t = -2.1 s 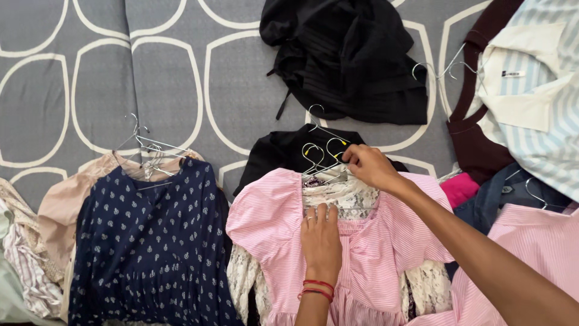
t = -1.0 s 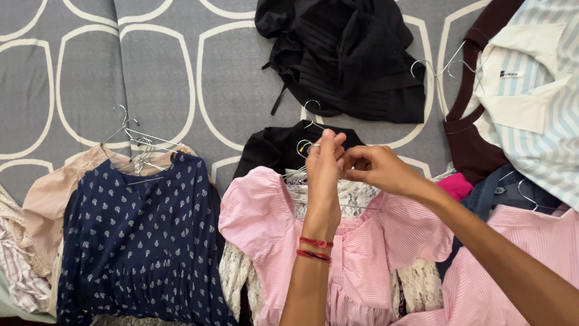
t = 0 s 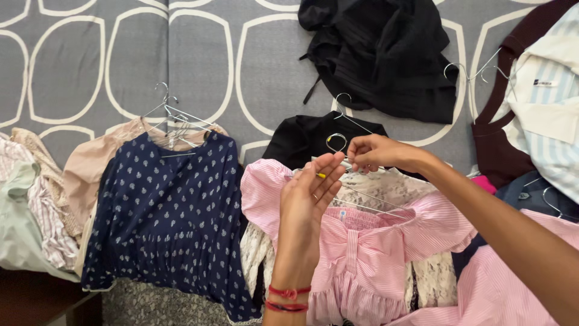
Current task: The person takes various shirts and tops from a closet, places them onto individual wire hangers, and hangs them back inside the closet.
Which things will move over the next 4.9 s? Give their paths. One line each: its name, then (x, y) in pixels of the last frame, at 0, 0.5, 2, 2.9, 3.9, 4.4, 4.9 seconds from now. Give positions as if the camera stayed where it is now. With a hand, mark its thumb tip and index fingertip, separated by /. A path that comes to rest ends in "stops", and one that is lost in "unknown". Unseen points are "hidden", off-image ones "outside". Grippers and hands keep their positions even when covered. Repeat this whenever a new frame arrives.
pink striped and white lace tops on hangers: (353, 254) outside outside outside outside outside outside
left hand: (310, 162)/(334, 157) (286, 294)/(319, 276) unknown
right hand: (354, 162)/(354, 163) (353, 239)/(349, 237) outside outside outside outside outside

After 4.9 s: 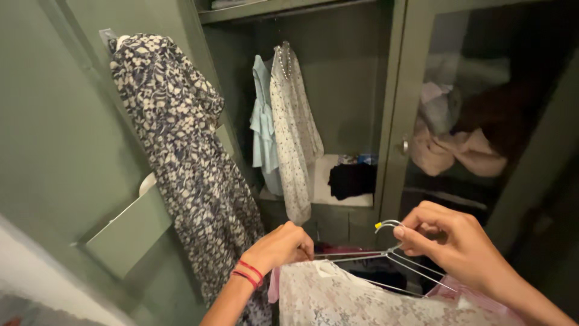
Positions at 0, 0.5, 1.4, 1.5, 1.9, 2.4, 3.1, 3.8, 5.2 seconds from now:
pink striped and white lace tops on hangers: (380, 303) (371, 229) (315, 137) (314, 133) (314, 128) (306, 125) (287, 118) (266, 74) (264, 87)
white speckled top with beaded neckline: (294, 131) (294, 131) (297, 113) (299, 117) (317, 115) (326, 101) stops
light blue ruffled top: (263, 127) (263, 127) (268, 135) (275, 132) (288, 93) (301, 74) stops
left hand: (302, 257)/(310, 255) (318, 196)/(320, 190) (283, 75)/(277, 59) (287, 75)/(285, 61) (310, 70)/(310, 59) (303, 52)/(294, 41) (276, 75)/(269, 70) (270, 79)/(254, 66) (245, 68)/(246, 60)
right hand: (395, 226)/(403, 235) (376, 169)/(383, 178) (334, 102)/(335, 108) (330, 99)/(332, 105) (327, 97)/(331, 103) (312, 89)/(317, 97) (280, 40)/(283, 46) (278, 30)/(286, 31) (298, 68)/(302, 62)

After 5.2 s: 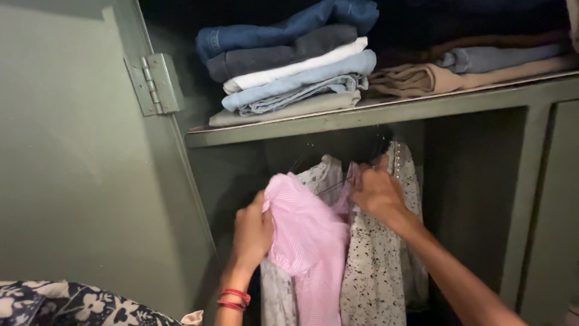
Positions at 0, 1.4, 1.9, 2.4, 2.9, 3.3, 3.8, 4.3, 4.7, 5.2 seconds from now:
pink striped and white lace tops on hangers: (305, 240) (302, 222) (325, 239) (378, 247) hidden hidden hidden hidden hidden hidden
white speckled top with beaded neckline: (380, 249) (377, 219) (386, 245) outside hidden hidden hidden hidden hidden hidden
left hand: (266, 206)/(266, 190) (305, 188)/(301, 175) (325, 180)/(310, 155) (577, 194)/(577, 168) unknown
right hand: (360, 195)/(362, 184) (336, 169)/(359, 154) (371, 168)/(385, 150) outside unknown

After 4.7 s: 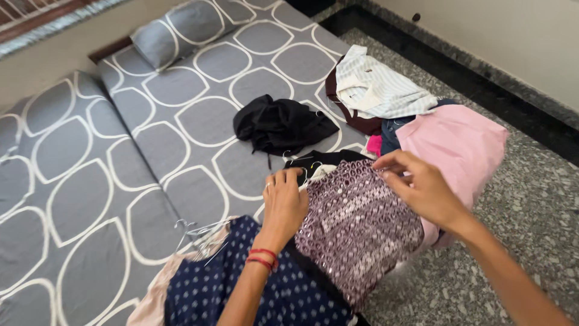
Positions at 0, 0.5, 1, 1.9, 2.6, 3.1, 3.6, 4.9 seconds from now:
maroon patterned top on hanger: (357, 226) (357, 226) (346, 231) (344, 221) (346, 218) (377, 234) (436, 243) outside
black top with cream collar on hanger: (323, 171) (323, 171) (323, 171) (318, 184) (333, 173) (360, 198) (379, 168) (473, 26)
left hand: (303, 191)/(299, 171) (306, 191)/(302, 183) (306, 205)/(309, 202) (304, 194)/(299, 193) (314, 167)/(313, 169) (342, 156)/(342, 160) (379, 103)/(377, 110) outside
right hand: (382, 175)/(376, 169) (332, 179)/(327, 178) (314, 186)/(316, 187) (322, 182)/(319, 182) (349, 181)/(346, 181) (407, 213)/(401, 210) (496, 204)/(483, 197) outside

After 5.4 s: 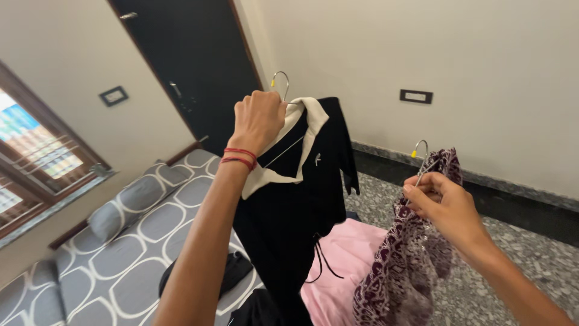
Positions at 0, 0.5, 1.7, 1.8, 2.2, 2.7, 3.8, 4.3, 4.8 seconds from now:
maroon patterned top on hanger: (412, 254) (386, 205) (319, 194) (310, 204) (292, 238) (282, 264) (309, 264) outside outside
black top with cream collar on hanger: (294, 195) (321, 164) (302, 214) (302, 214) (302, 214) (302, 214) (302, 214) (302, 214) hidden
black button-up shirt on hanger: (253, 312) (253, 312) (253, 312) (253, 312) (253, 312) outside (220, 267) hidden hidden
left hand: (283, 104)/(272, 113) (296, 79)/(292, 91) (230, 219)/(227, 219) (223, 238)/(219, 238) outside outside outside outside unknown
right hand: (408, 188)/(407, 188) (405, 159)/(406, 158) (310, 179)/(311, 179) (298, 190)/(298, 189) (262, 251)/(265, 251) (254, 286)/(257, 286) (275, 262)/(280, 267) outside outside

